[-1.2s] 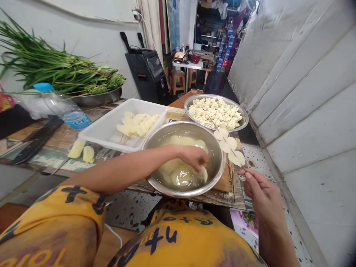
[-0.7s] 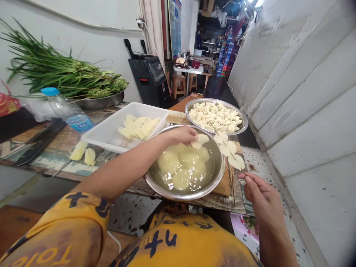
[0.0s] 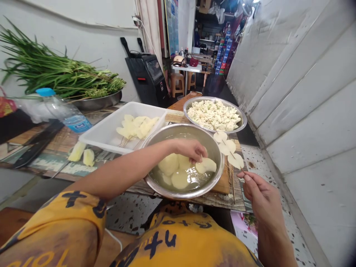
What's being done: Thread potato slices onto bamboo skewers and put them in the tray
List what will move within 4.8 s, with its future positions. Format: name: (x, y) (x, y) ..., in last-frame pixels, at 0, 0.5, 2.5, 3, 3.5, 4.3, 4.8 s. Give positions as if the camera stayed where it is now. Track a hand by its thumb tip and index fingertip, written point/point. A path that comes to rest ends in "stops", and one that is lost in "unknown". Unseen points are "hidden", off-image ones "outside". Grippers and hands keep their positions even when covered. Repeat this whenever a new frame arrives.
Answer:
bamboo skewer with potato slices: (229, 148) (231, 149) hidden (218, 153) stops
thin potato slice: hidden (194, 170) (196, 123) (197, 124) (196, 125) (196, 129) (199, 130)
left hand: (200, 163)/(205, 163) (193, 164)/(200, 169) (195, 121)/(193, 122) (195, 123)/(194, 123) (194, 123)/(194, 124) (197, 125)/(197, 129) (199, 126)/(198, 128)

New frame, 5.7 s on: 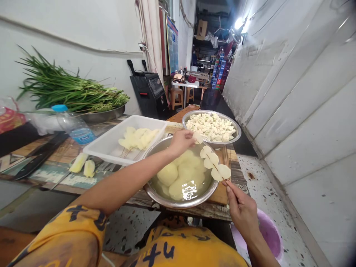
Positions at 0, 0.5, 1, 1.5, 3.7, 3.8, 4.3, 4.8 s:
bamboo skewer with potato slices: (212, 161) (210, 160) (211, 160) (211, 160) (134, 142) (131, 142) (130, 143) hidden
bamboo skewer: hidden hidden hidden hidden hidden hidden (231, 175) (243, 157)
left hand: (198, 139)/(196, 136) (193, 134)/(193, 133) (192, 134)/(190, 133) (191, 135)/(192, 133) (142, 133)/(141, 127) (144, 130)/(142, 123) (191, 174)/(196, 167) (195, 167)/(195, 164)

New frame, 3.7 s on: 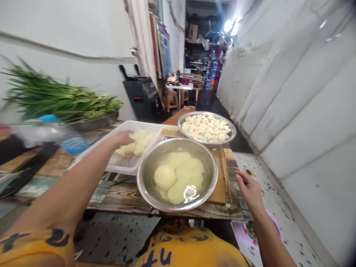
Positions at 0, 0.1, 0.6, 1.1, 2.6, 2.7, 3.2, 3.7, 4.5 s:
bamboo skewer: hidden hidden (229, 174) (239, 156) (216, 170) (215, 169) (212, 169) (214, 169) (212, 173)
left hand: (137, 138)/(136, 132) (139, 135)/(136, 128) (189, 176)/(193, 168) (192, 169)/(193, 166) (186, 172)/(191, 171) (188, 171)/(191, 170) (166, 177)/(172, 168) (184, 176)/(181, 168) (195, 155)/(191, 154)
right hand: (237, 175)/(234, 173) (235, 175)/(234, 173) (227, 166)/(228, 165) (236, 159)/(234, 162) (228, 194)/(222, 185) (227, 194)/(222, 185) (226, 194)/(220, 187) stops

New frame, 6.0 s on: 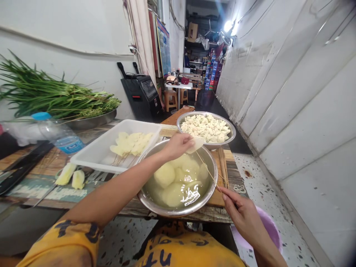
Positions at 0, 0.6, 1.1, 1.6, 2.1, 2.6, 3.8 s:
right hand: (224, 196)/(216, 190) (220, 193)/(216, 193) (222, 193)/(217, 197) (219, 195)/(213, 185) (218, 189)/(213, 190) (222, 189)/(217, 191) (219, 186)/(214, 189)

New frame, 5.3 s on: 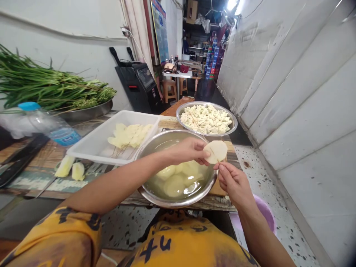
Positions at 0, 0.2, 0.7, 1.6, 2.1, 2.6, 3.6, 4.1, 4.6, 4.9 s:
bamboo skewer: (216, 156) (224, 152) (223, 157) (211, 160) (212, 158) (211, 158) (213, 159) (214, 161) (213, 159) (213, 157)
thin potato slice: (215, 152) (225, 150) (223, 155) (217, 166) (217, 165) (217, 163) (219, 165) (220, 168) (216, 165) (215, 160)
thin potato slice: hidden hidden hidden (190, 129) (190, 131) (190, 128) (193, 130) (193, 130) (194, 132) (198, 134)
left hand: (213, 157)/(213, 155) (194, 149)/(198, 143) (190, 161)/(190, 155) (191, 131)/(186, 132) (192, 136)/(189, 135) (189, 132)/(187, 134) (191, 128)/(192, 129) (190, 127)/(190, 129) (191, 129)/(191, 129) (197, 134)/(198, 135)
right hand: (220, 165)/(214, 169) (227, 164)/(221, 167) (227, 169)/(222, 172) (225, 179)/(218, 180) (224, 177)/(217, 178) (224, 177)/(216, 179) (226, 181)/(220, 181) (227, 185)/(222, 180) (225, 177)/(219, 180) (222, 172)/(217, 176)

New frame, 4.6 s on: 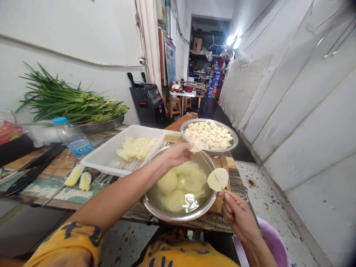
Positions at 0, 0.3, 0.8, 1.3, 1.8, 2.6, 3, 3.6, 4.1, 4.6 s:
bamboo skewer: (214, 174) (214, 172) (229, 165) (227, 167) (211, 173) (210, 173) (210, 172) (211, 170) (213, 170) (215, 172)
thin potato slice: (217, 179) (216, 174) (230, 167) (229, 169) (216, 180) (215, 180) (216, 178) (216, 176) (218, 176) (220, 180)
thin potato slice: (196, 147) (201, 149) (223, 150) (220, 151) (205, 166) (203, 166) (204, 165) (205, 162) (207, 162) (209, 165)
thin potato slice: hidden hidden hidden (196, 171) (190, 143) (191, 143) (190, 142) (189, 142) (194, 142) (195, 144)
left hand: (194, 144)/(194, 144) (200, 149)/(200, 150) (201, 166)/(201, 161) (202, 167)/(198, 166) (188, 141)/(184, 141) (191, 143)/(187, 141) (190, 144)/(186, 141) (191, 146)/(188, 142) (196, 144)/(194, 140) (195, 144)/(191, 143)
right hand: (226, 192)/(220, 196) (223, 187)/(218, 191) (235, 182)/(230, 183) (235, 185)/(230, 187) (225, 193)/(219, 195) (225, 193)/(218, 194) unknown

